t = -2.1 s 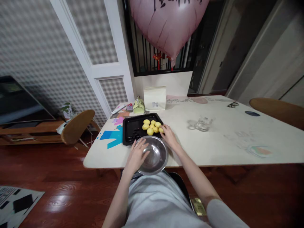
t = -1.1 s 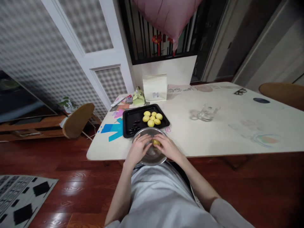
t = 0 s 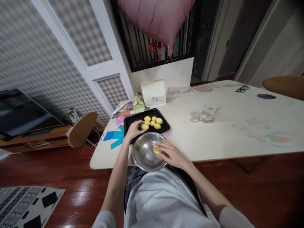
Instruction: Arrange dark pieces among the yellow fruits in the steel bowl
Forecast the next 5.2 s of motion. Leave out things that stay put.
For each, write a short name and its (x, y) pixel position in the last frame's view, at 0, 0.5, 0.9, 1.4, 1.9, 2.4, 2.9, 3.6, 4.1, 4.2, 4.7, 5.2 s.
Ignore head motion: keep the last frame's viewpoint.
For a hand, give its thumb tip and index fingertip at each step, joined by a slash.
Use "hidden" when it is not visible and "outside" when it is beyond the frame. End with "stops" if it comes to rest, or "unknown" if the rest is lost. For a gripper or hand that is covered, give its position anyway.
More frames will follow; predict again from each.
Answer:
yellow lemon: (145, 127) (150, 144) (148, 145) (145, 149) (145, 152) (147, 158) stops
yellow lemon: (157, 126) (157, 126) (157, 126) (157, 126) (157, 126) (157, 126) (156, 127) (147, 146) (144, 149) stops
yellow lemon: (159, 120) (159, 120) (159, 120) (159, 120) (159, 120) (159, 120) (159, 120) (159, 120) (159, 120) (158, 121) (156, 123) (148, 142)
left hand: (146, 130)/(145, 124) (152, 147)/(152, 142) (149, 146)/(151, 139) (148, 152)/(148, 143) (149, 156)/(149, 143) (152, 131)/(157, 127) (155, 130)/(159, 127) (147, 150)/(151, 143) (147, 150)/(150, 142) (148, 150)/(150, 142) (147, 149)/(150, 143) (144, 147)/(148, 144)
right hand: (157, 154)/(153, 150) (158, 152)/(152, 149) (159, 151)/(153, 146) (158, 152)/(152, 147) (157, 155)/(151, 149) (158, 154)/(151, 149) (157, 155)/(151, 149) (158, 154)/(151, 149) (161, 133)/(155, 128) (161, 128)/(155, 123) (157, 125)/(152, 123) (151, 145)/(144, 142)

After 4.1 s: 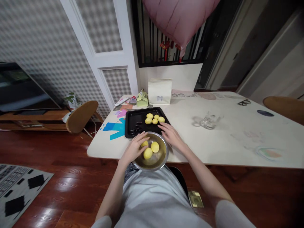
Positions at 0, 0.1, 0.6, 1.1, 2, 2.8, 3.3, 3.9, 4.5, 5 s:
yellow lemon: (161, 120) (161, 119) (159, 121) (150, 138) (150, 141) stops
yellow lemon: (155, 121) (155, 121) (155, 121) (155, 121) (154, 121) (156, 127) (154, 155) (154, 158) stops
left hand: (147, 146)/(151, 138) (148, 146)/(151, 138) (147, 145)/(151, 139) (144, 142)/(149, 140) (145, 143)/(150, 138) (146, 144)/(150, 138) (145, 144)/(149, 138) (146, 143)/(149, 137) (147, 126)/(151, 121) (147, 125)/(150, 119)
right hand: (162, 131)/(157, 126) (163, 127)/(157, 121) (160, 124)/(155, 120) (151, 142)/(146, 137) (157, 125)/(152, 123) (156, 130)/(153, 126) (156, 159)/(152, 153) (156, 157)/(152, 157) (154, 159)/(149, 157) (153, 159)/(149, 157)

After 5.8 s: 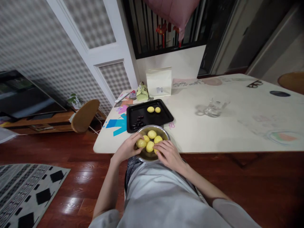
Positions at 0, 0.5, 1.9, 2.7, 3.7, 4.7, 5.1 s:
yellow lemon: (141, 144) hidden (144, 149) stops
yellow lemon: (158, 110) (158, 110) (158, 110) (158, 110) (158, 110) (157, 110) (155, 115)
left hand: (142, 147)/(145, 141) (151, 152)/(154, 142) (152, 155)/(154, 145) (152, 161)/(157, 152) (144, 156)/(145, 146) (143, 153)/(146, 147) (144, 153)/(146, 147)
right hand: (156, 152)/(152, 149) (157, 152)/(152, 148) (160, 150)/(156, 147) (158, 146)/(153, 141) (161, 143)/(154, 138) (159, 114)/(155, 108) (157, 119)/(153, 113)

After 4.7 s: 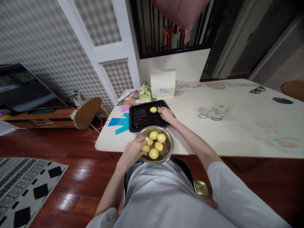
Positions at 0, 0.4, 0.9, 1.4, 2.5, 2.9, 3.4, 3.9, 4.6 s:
yellow lemon: (160, 111) (158, 116) (156, 139) (154, 141) (152, 143) stops
yellow lemon: (153, 110) (153, 110) (153, 110) (153, 110) (153, 110) (153, 109) (153, 113) (161, 134) (158, 143)
left hand: (145, 152)/(148, 147) (146, 153)/(148, 147) (146, 139)/(148, 138) (149, 143)/(149, 139) (140, 141)/(144, 139) (142, 144)/(146, 139) (142, 151)/(144, 149) (144, 149)/(143, 154) (149, 154)/(152, 143)
right hand: (162, 114)/(158, 108) (159, 120)/(156, 113) (158, 143)/(153, 135) (156, 146)/(150, 138) (162, 125)/(158, 120) (158, 115)/(152, 109) (155, 116)/(151, 111) (162, 139)/(160, 132) (161, 148)/(158, 140)

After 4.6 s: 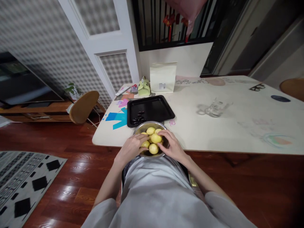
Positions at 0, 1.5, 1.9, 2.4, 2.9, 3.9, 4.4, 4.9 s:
yellow lemon: (145, 144) (151, 143) stops
yellow lemon: (156, 138) (168, 130) (169, 129) stops
small dark fruit pieces: (140, 118) (140, 118) (140, 118) (140, 118) (141, 118) (140, 117) (156, 131) (156, 133)
left hand: (147, 149)/(150, 138) (155, 160)/(153, 128) (137, 124)/(140, 118) (140, 122)/(143, 115) (141, 121)/(145, 118) (138, 116)/(142, 114) (151, 132)/(157, 129) (153, 133)/(158, 132)
right hand: (159, 143)/(156, 135) (165, 141)/(160, 132) (167, 139)/(161, 136) (160, 145)/(154, 144) (159, 145)/(153, 145) (160, 144)/(155, 143) (160, 134)/(156, 128) (162, 134)/(158, 132)

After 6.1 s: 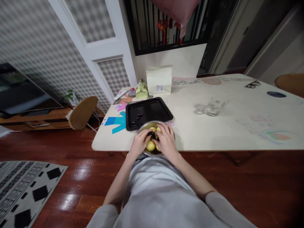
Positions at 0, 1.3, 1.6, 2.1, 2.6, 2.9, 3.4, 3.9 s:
left hand: (150, 135)/(154, 131) (149, 139)/(153, 137) (148, 139)/(151, 136) (149, 134)/(153, 132) (136, 125)/(139, 124) (136, 125)/(136, 121) (138, 127)/(137, 125) (137, 126)/(139, 124)
right hand: (155, 137)/(153, 134) (158, 142)/(158, 142) stops

